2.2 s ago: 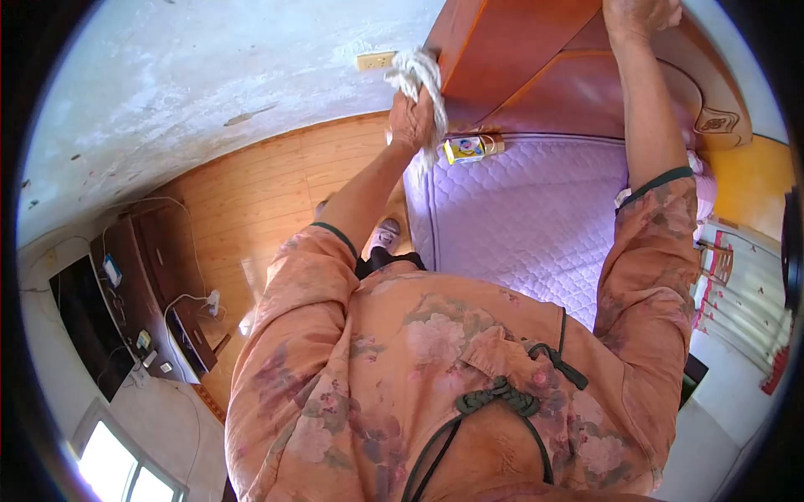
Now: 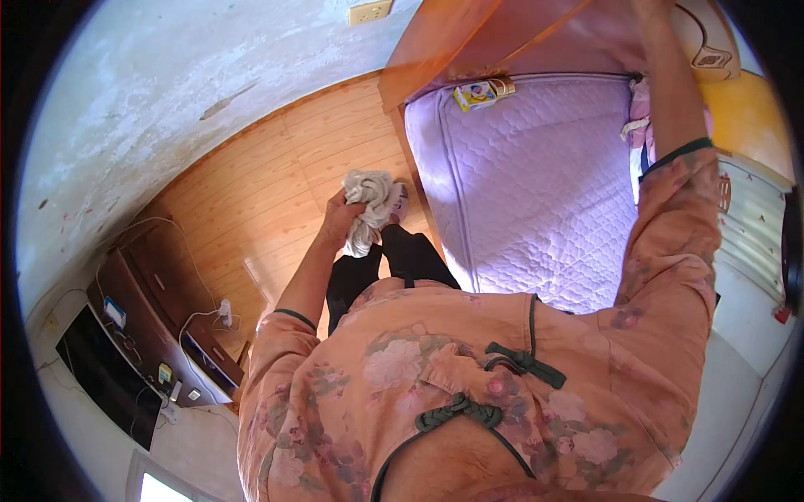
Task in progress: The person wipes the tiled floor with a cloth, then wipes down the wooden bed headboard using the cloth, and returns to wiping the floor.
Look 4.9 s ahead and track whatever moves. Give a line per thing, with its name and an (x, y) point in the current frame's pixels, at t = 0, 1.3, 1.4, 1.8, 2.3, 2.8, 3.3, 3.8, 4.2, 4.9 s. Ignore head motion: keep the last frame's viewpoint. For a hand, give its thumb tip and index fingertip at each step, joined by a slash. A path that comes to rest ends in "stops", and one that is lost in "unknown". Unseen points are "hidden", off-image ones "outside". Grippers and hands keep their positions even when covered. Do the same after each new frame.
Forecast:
white cleaning cloth: (369, 203) (331, 127) (334, 79) (406, 30) (379, 72) (371, 90) (371, 102) (403, 171) (376, 84) (388, 132)
left hand: (369, 210)/(371, 189) (326, 269)/(321, 261) (322, 274)/(318, 267) (327, 265)/(326, 260) (365, 222)/(364, 220) (380, 204)/(378, 202) (368, 191)/(368, 189) (362, 193)/(360, 190) (358, 194)/(357, 191) (355, 192)/(353, 188)

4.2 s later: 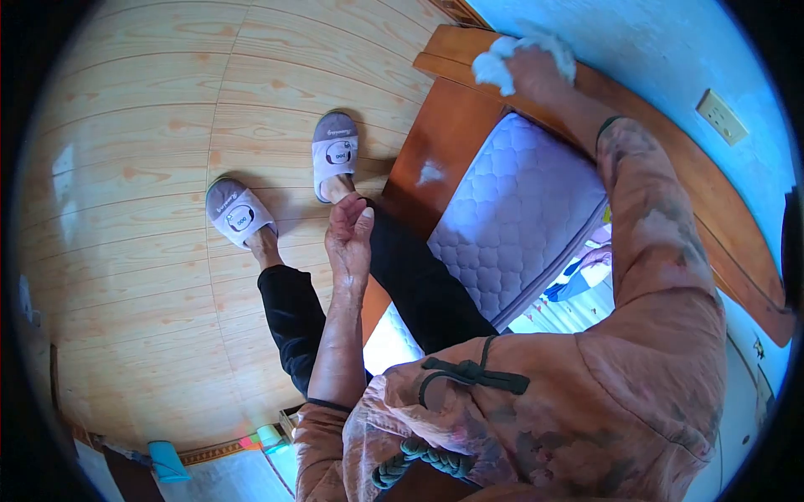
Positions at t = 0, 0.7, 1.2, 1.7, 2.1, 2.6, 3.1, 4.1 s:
white cleaning cloth: (521, 56) (473, 130) (588, 103) (475, 47) (490, 53) (637, 131) (719, 186) (737, 170)
left hand: (367, 209)/(356, 193) (368, 204)/(360, 187) (360, 192)/(350, 176) (363, 192)/(354, 179) (355, 199)/(343, 181) (303, 322)/(288, 303) (291, 419)/(272, 403) (263, 444)/(263, 437)
right hand: (510, 83)/(507, 70) (469, 159)/(463, 148) (581, 135)/(576, 104) (463, 74)/(461, 55) (481, 79)/(476, 63) (628, 154)/(618, 134) (724, 198)/(715, 175) (749, 172)/(742, 154)

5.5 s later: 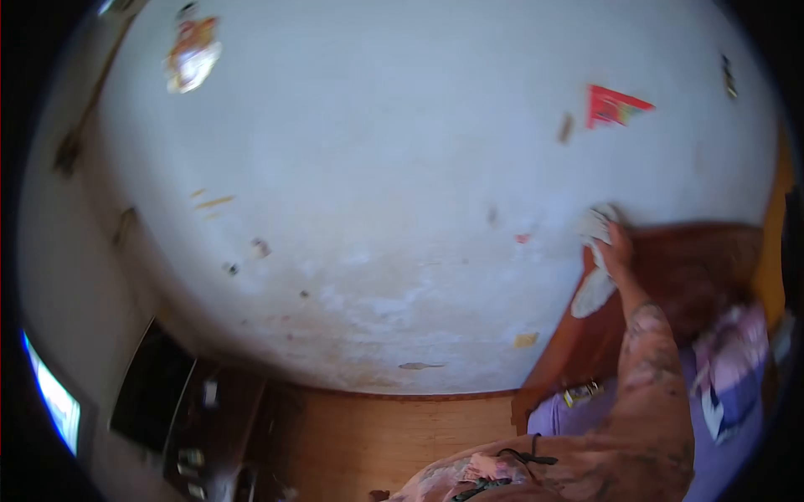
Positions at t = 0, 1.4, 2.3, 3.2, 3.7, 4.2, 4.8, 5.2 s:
white cleaning cloth: (595, 251) (597, 264) (583, 328) (486, 498) (480, 489) (504, 498) (490, 485) (470, 468)
left hand: (386, 476)/(388, 479) outside outside outside outside outside (397, 491)/(383, 478) (396, 492)/(383, 479)
right hand: (598, 239)/(606, 222) (594, 236)/(604, 217) (583, 318)/(590, 300) (492, 482)/(485, 485) (486, 472)/(481, 480) (511, 490)/(507, 494) (492, 484)/(499, 482) (480, 468)/(479, 463)

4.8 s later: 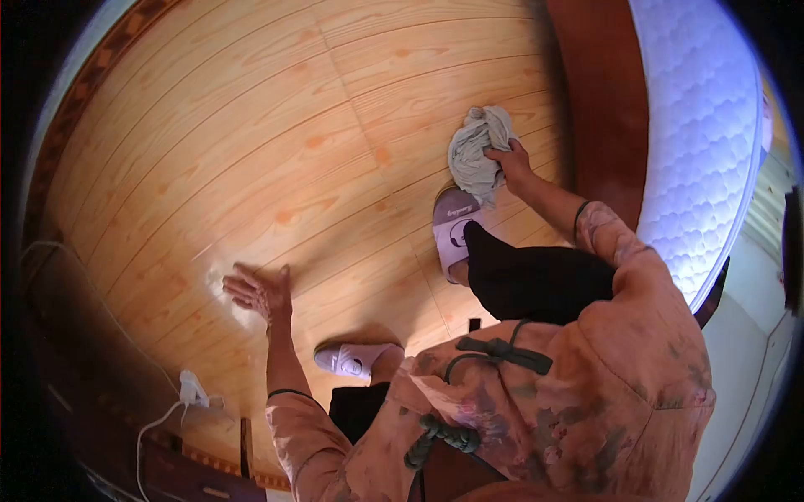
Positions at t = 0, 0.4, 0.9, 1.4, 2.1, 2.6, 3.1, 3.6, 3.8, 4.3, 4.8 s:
white cleaning cloth: (479, 151) (444, 122) (446, 117) (439, 110) (559, 246) (542, 150) outside (361, 87) (523, 87) (547, 160) (388, 73)
right hand: (488, 150)/(495, 139) (479, 117)/(467, 102) (510, 114)/(508, 94) (466, 106)/(466, 77) (541, 248)/(550, 253) (550, 107)/(563, 111) (462, 31)/(470, 7) (406, 81)/(387, 59) (547, 119)/(542, 102) (540, 167)/(547, 155) (397, 133)/(393, 100)

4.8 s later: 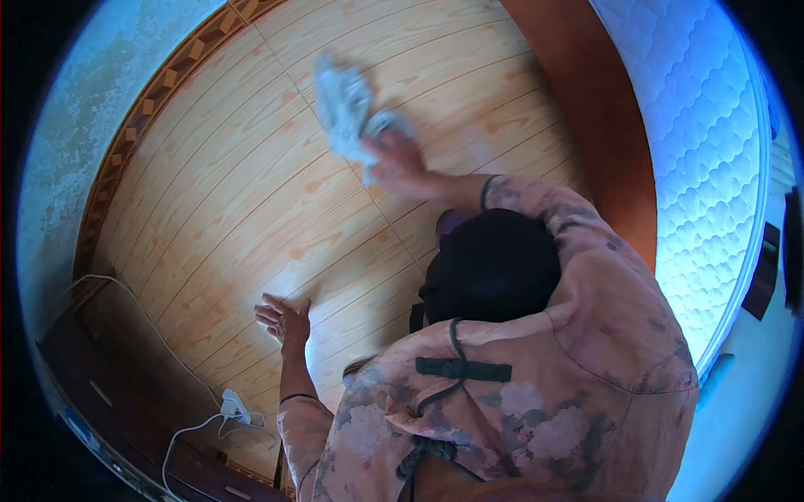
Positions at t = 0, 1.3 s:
white cleaning cloth: (354, 115) (490, 42)
left hand: (307, 303)/(262, 297) (236, 268)/(224, 297)
right hand: (376, 167)/(364, 138) (476, 55)/(495, 46)

